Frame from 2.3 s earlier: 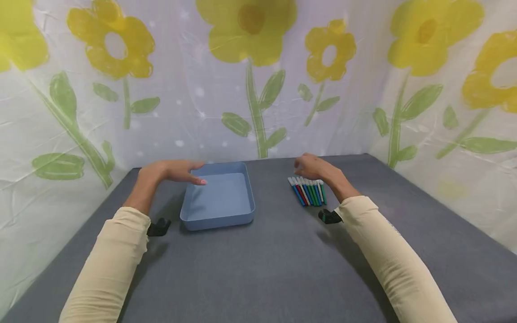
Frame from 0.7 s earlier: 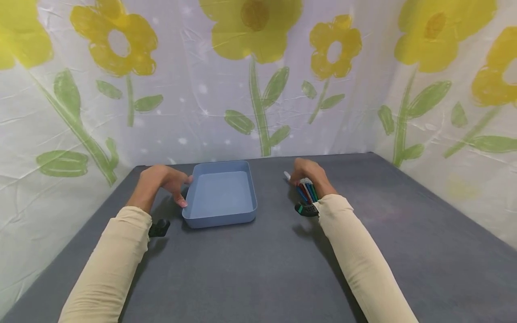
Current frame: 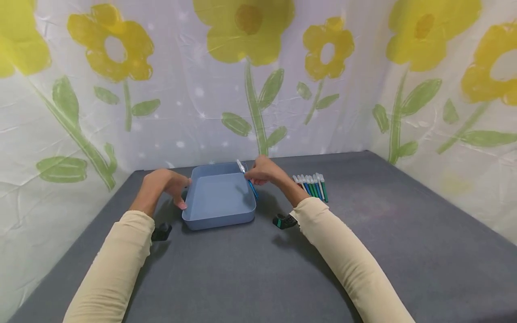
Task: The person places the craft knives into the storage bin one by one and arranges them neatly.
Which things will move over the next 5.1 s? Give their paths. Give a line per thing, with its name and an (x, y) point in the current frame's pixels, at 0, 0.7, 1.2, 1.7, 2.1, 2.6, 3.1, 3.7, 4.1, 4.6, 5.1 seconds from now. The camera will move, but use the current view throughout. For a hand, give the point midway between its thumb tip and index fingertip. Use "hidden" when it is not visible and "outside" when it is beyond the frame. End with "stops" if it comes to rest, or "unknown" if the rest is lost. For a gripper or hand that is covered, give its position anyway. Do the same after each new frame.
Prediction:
light blue craft knife: (247, 179) (205, 194) (195, 204) stops
right hand: (245, 180) (201, 196) (192, 206) (189, 209) (192, 201) (211, 165) (270, 149) (320, 178) stops

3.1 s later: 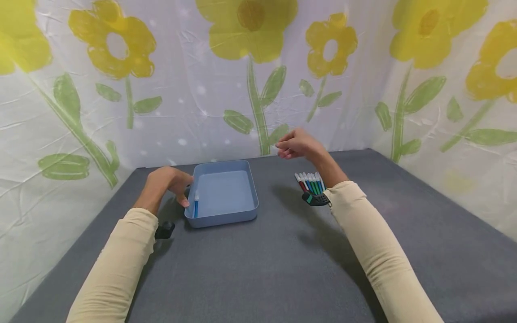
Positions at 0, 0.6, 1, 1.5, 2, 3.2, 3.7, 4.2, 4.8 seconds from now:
teal green craft knife: (327, 186) (327, 186) (327, 186) (329, 187) (331, 184) (294, 169) (269, 173) (241, 178) (210, 199)
right hand: (272, 147) (322, 177) (323, 181) (322, 180) (325, 178) (286, 163) (261, 167) (234, 176) (206, 194)

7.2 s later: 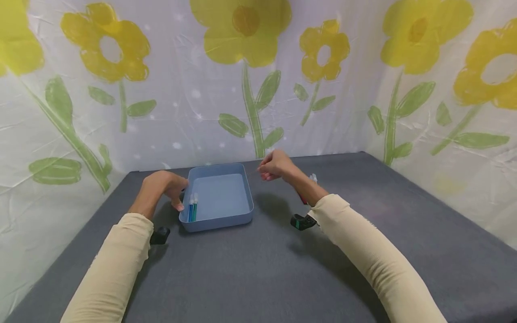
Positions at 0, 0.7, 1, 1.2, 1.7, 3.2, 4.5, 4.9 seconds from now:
gray craft knife: (318, 188) (318, 188) (318, 188) (318, 188) (323, 190) (292, 176) (208, 203) (202, 207)
right hand: (254, 171) (306, 168) (313, 175) (312, 178) (314, 179) (286, 172) (203, 196) (198, 201)

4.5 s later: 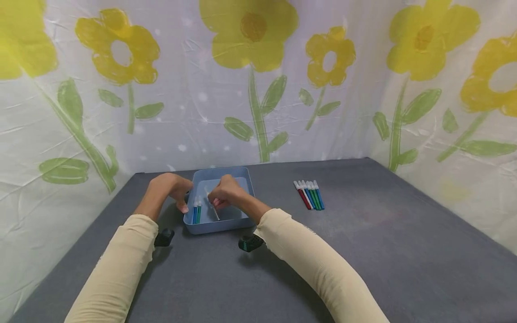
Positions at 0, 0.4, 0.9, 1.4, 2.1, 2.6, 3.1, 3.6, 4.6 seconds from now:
gray craft knife: (212, 205) (206, 209) stops
right hand: (208, 199) (203, 203) (202, 205) (201, 205) (213, 185) (240, 175) (288, 168) (307, 171) (313, 179)

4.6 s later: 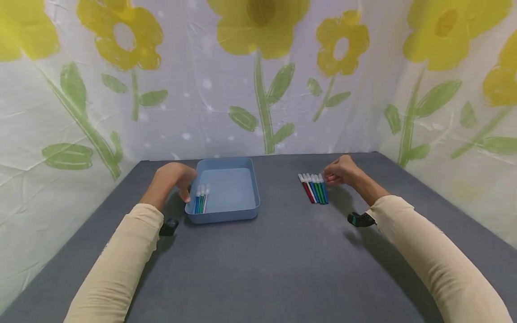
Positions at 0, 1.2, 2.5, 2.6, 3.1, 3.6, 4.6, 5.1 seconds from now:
blue craft knife: (324, 189) (326, 189) (299, 174) (295, 174) (274, 175) (255, 176) (223, 192) (212, 199)
right hand: (318, 173) (319, 180) (290, 166) (286, 165) (265, 165) (247, 168) (219, 184) (211, 191)

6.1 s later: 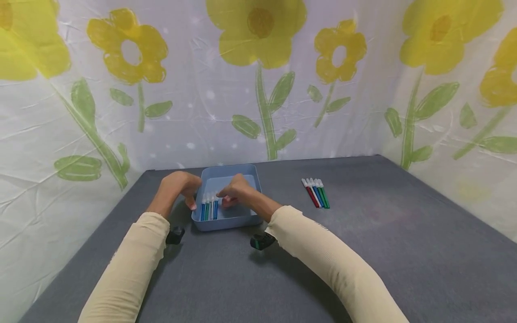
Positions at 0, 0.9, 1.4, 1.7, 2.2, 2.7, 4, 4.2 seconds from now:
green craft knife: (325, 194) (325, 194) (325, 194) (325, 194) (325, 194) (325, 194) (324, 185) (321, 182)
right hand: (217, 193) (252, 172) (292, 165) (312, 167) (319, 177) (317, 183) (315, 177) (312, 172)

